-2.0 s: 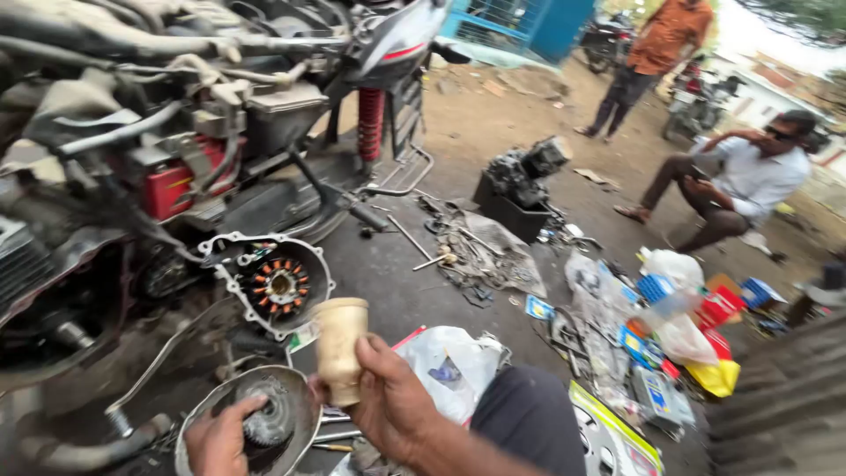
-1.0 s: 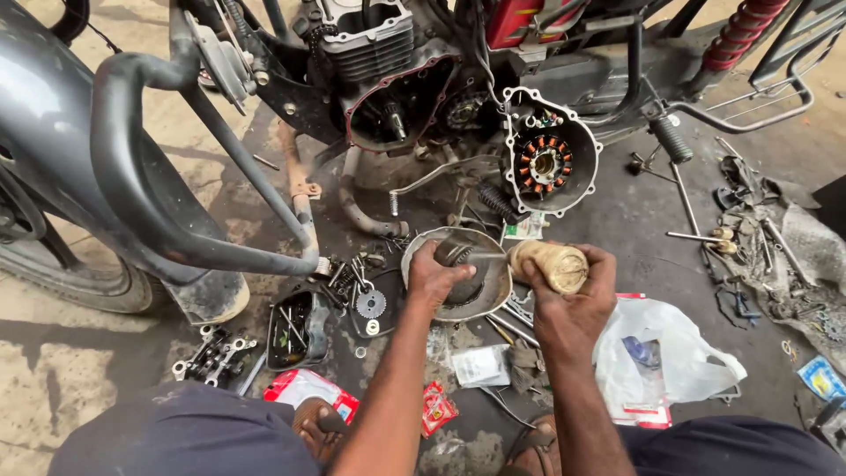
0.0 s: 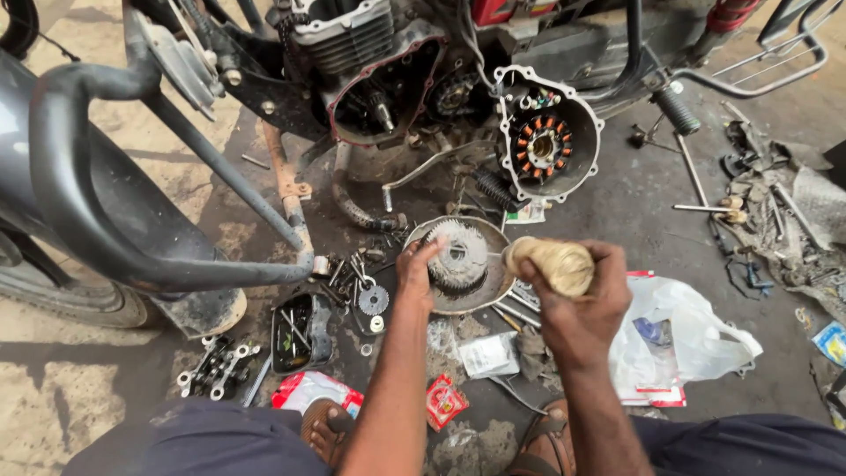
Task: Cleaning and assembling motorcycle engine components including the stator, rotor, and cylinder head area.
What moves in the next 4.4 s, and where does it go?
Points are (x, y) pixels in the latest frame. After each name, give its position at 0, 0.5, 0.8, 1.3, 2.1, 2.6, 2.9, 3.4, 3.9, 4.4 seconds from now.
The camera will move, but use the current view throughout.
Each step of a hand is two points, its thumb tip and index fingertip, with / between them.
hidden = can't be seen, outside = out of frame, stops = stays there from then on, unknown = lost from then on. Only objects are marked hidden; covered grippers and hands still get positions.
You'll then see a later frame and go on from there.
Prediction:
metal flywheel rotor with gear: (455, 258) (457, 254) (471, 263) (459, 251) (465, 255) (461, 248) (451, 241) (465, 252) (481, 260) (497, 261)
beige plastic squeeze bottle: (551, 264) (547, 262) (569, 248) (573, 247) (569, 254) (589, 256) (551, 338) (508, 429) stops
left hand: (446, 243)/(440, 235) (443, 240)/(449, 236) (465, 263)/(454, 240) (432, 239)/(450, 230) (438, 240)/(455, 237) (434, 232)/(452, 225) (426, 224)/(436, 217) (451, 236)/(451, 225) (486, 255)/(472, 231) (510, 253)/(483, 210)
right hand: (527, 260)/(568, 248) (530, 255)/(568, 246) (547, 237)/(590, 235) (557, 243)/(598, 230) (527, 254)/(576, 239) (603, 241)/(601, 237) (488, 362)/(506, 343) (512, 278)/(504, 283) (504, 249)/(509, 243) (514, 239)/(485, 230)

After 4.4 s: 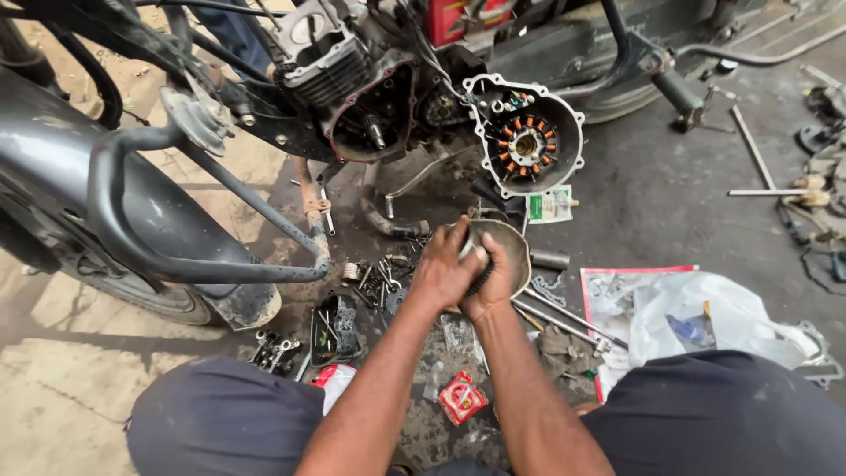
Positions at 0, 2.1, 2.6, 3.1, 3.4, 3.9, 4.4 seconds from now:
metal flywheel rotor with gear: (473, 259) hidden (448, 290) (443, 299) (464, 289) (448, 288) (450, 289)

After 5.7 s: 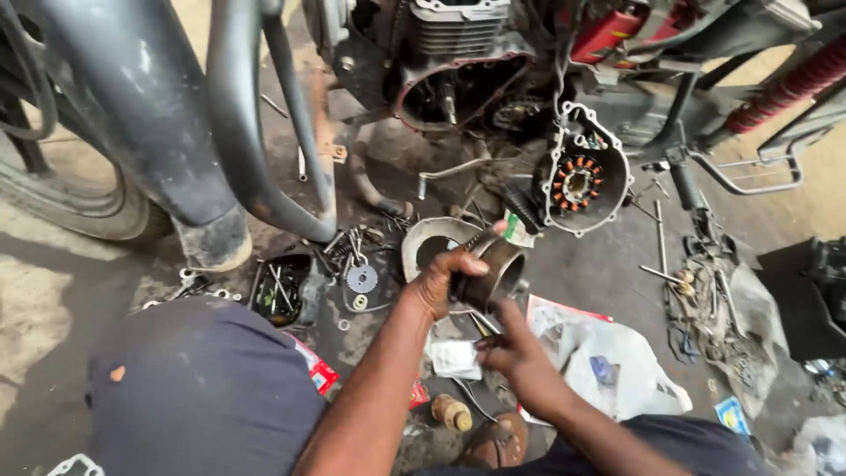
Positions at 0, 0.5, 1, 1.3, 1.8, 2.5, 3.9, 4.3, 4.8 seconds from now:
metal flywheel rotor with gear: (489, 271) (485, 279) (486, 263) (498, 273) (505, 281) (501, 278) (483, 251) (470, 267) (492, 278)
beige plastic squeeze bottle: (451, 413) (451, 413) (451, 413) (451, 413) (451, 413) (451, 413) (451, 413) (513, 353) (635, 298)
left hand: (469, 265)/(499, 227) (478, 248)/(510, 247) (473, 255)/(503, 219) (495, 267)/(518, 232) (496, 249)/(525, 246) (493, 255)/(519, 229) (472, 242)/(489, 226) (477, 248)/(490, 248) (511, 318)/(486, 229)
right hand: (488, 344)/(483, 294) (522, 304)/(509, 287) (522, 331)/(500, 297) (505, 291)/(495, 285) (521, 341)/(515, 323) (533, 340)/(513, 299) (498, 393)/(501, 379) (529, 366)/(519, 357) (572, 298)/(620, 265)

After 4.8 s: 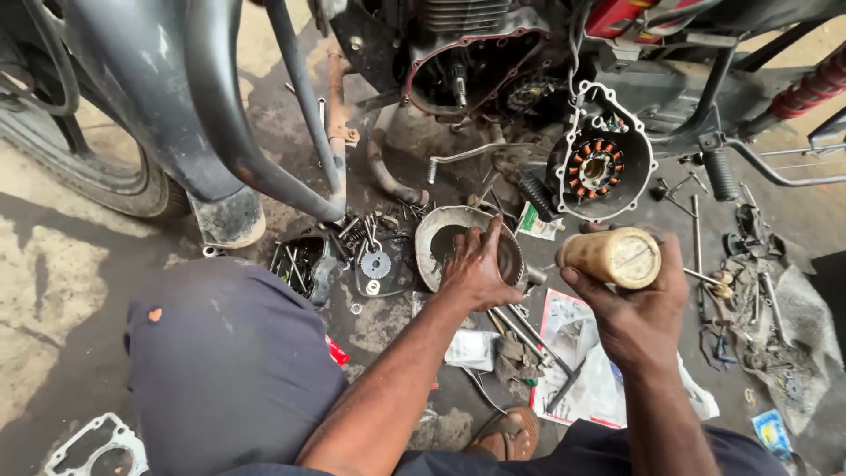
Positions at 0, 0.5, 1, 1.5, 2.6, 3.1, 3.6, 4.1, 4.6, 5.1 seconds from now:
metal flywheel rotor with gear: (500, 260) (499, 261) (496, 262) (491, 270) (528, 258) (492, 244) (477, 254) (489, 262) (491, 265) (496, 246)
beige plastic squeeze bottle: (612, 257) (670, 265) (806, 277) (839, 280) outside (802, 258) (802, 259) (775, 268) (753, 271) (771, 272)
left hand: (518, 300)/(495, 212) (508, 305)/(494, 218) (478, 238)/(506, 240) (499, 238)/(508, 255) (498, 227)/(550, 228) (488, 236)/(497, 206) (475, 220)/(483, 233) (483, 223)/(497, 250) (497, 229)/(500, 253) (498, 230)/(501, 211)
right hand: (569, 271)/(618, 238) (577, 260)/(636, 240) (592, 268)/(661, 255) (604, 260)/(670, 246) (653, 227)/(691, 231) (622, 247)/(666, 249) (626, 255)/(669, 230) (622, 247)/(662, 239) (621, 250)/(657, 247) (632, 264)/(673, 245)

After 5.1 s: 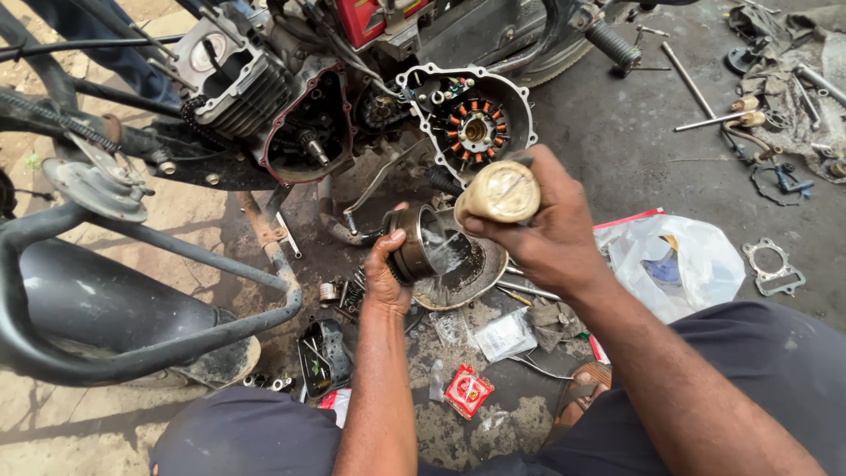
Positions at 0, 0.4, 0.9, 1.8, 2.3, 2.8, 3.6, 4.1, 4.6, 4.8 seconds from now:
metal flywheel rotor with gear: (415, 243) (428, 253) (444, 242) (442, 255) (439, 249) (442, 242) (434, 240) (351, 287) (301, 303) (268, 315)
beige plastic squeeze bottle: (498, 196) (443, 217) (422, 218) (572, 133) (579, 189) (550, 199) stops
dirty grey rag: (555, 324) (555, 324) (555, 324) (555, 324) (555, 324) (555, 324) (595, 247) (426, 189) (370, 364) (450, 258)
left hand: (399, 234)/(406, 208) (415, 231)/(430, 223) (476, 266)/(406, 197) (407, 231)/(444, 223) (433, 222)/(429, 214) (471, 252)/(417, 208) (443, 236)/(421, 192) (317, 260)/(365, 253) (282, 342)/(289, 230) (241, 352)/(257, 230)
right hand: (461, 224)/(490, 179) (438, 228)/(469, 185) (440, 220)/(474, 178) (582, 134)/(620, 113) (580, 200)/(585, 177) (567, 254)/(549, 233) (608, 244)/(616, 235) (483, 289)/(453, 273) (408, 315)/(394, 297) (484, 233)/(483, 230)

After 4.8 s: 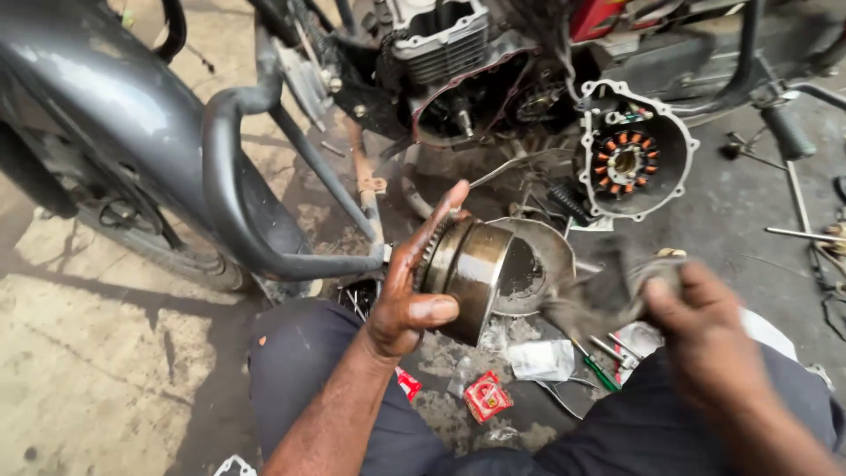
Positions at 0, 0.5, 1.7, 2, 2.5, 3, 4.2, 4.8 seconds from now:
metal flywheel rotor with gear: (463, 278) (464, 278) (463, 295) (480, 279) (444, 264) (479, 293) (463, 272) (485, 297)
dirty grey rag: (611, 294) (504, 319) (478, 248) (535, 294) (500, 236) (548, 314) (628, 277) (511, 325)
left hand: (448, 306)/(464, 190) (435, 287)/(468, 196) (430, 271)/(482, 220) (458, 312)/(467, 197) (410, 261)/(462, 196) (466, 306)/(472, 205) (408, 253)/(472, 206) (479, 330)/(492, 220)
right hand: (651, 285)/(645, 280) (521, 355)/(489, 314) (539, 341)/(519, 316) (564, 309)/(558, 277) (537, 325)/(494, 292) (560, 398)/(551, 366) (600, 336)/(597, 306) (546, 432)/(519, 390)

